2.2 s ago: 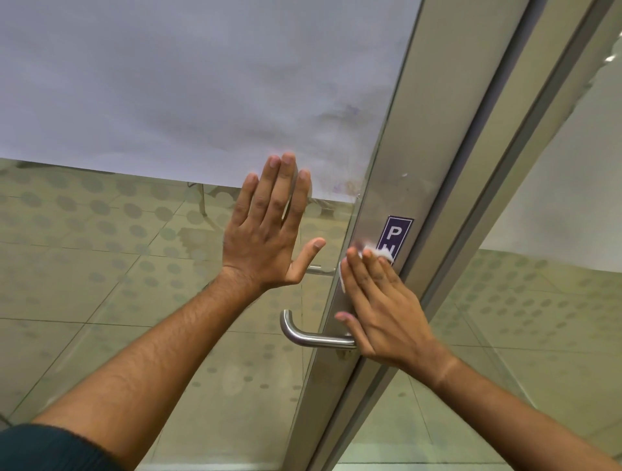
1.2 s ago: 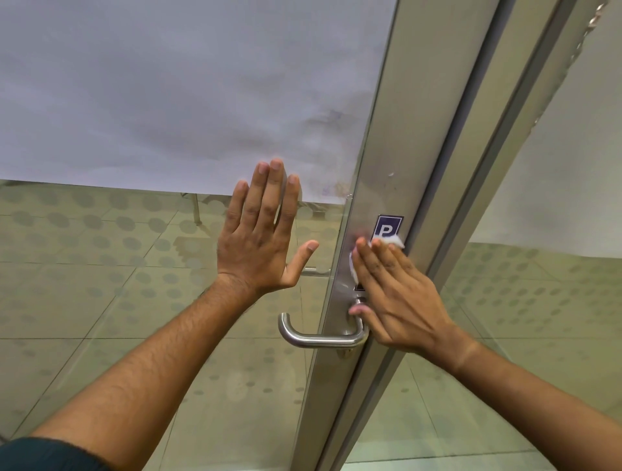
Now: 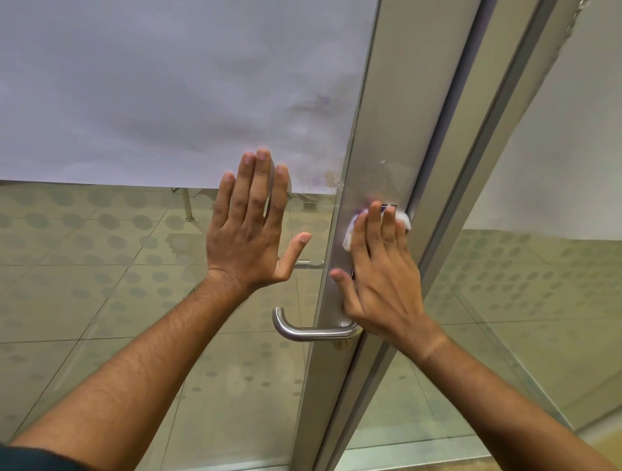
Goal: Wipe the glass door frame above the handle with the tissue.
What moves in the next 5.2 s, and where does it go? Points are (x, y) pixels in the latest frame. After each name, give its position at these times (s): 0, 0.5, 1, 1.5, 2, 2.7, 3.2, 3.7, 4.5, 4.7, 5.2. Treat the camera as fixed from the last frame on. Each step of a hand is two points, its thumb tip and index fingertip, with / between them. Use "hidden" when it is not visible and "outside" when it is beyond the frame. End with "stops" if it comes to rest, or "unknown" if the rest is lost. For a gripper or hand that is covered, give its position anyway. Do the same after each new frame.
white and purple tissue: (374, 223) (358, 233) (357, 234) (359, 235) (355, 233) (354, 219) (342, 251) (344, 268) (342, 266) (345, 278) (358, 226)
right hand: (332, 260)/(366, 207) (356, 259)/(356, 217) (385, 238)/(360, 222) (361, 275)/(355, 228) (346, 276)/(357, 226) (329, 268)/(352, 217) (332, 289)/(343, 238) (340, 305)/(348, 256) (325, 314)/(340, 259) (328, 312)/(349, 256) (327, 263)/(364, 215)

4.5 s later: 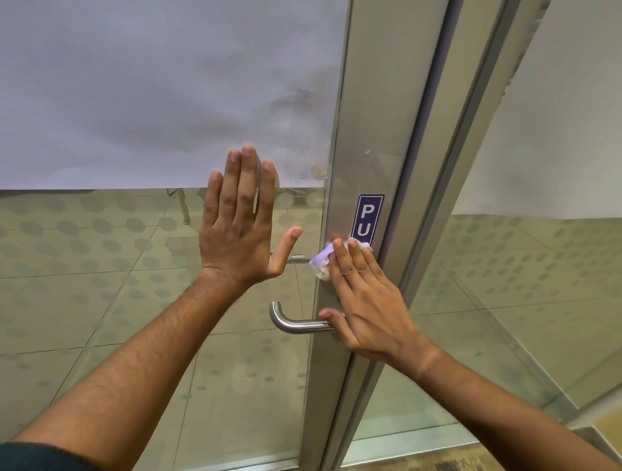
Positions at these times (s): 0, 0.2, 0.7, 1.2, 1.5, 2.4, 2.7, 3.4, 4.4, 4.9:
white and purple tissue: (334, 257) (338, 269) (348, 217) (359, 188) (341, 230) (336, 250) (339, 250) (351, 236) (346, 242) (364, 212)
right hand: (320, 306)/(333, 252) (323, 303)/(341, 248) (319, 255)/(353, 206) (325, 231)/(368, 185) (316, 266)/(348, 218) (361, 258)/(356, 240) (355, 262)/(352, 239) (333, 266)/(342, 222) (321, 304)/(335, 244) (330, 249)/(357, 202)

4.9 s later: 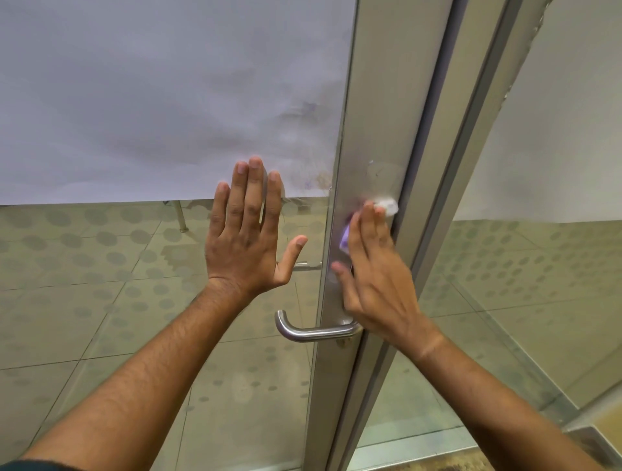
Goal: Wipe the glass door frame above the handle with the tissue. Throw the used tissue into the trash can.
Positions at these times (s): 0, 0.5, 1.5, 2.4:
white and purple tissue: (368, 219) (357, 256) (194, 354) outside
left hand: (301, 226)/(267, 166) (299, 225)/(263, 164) (156, 405)/(95, 342) outside
right hand: (335, 256)/(361, 210) (357, 296)/(344, 268) (212, 364)/(188, 347) outside

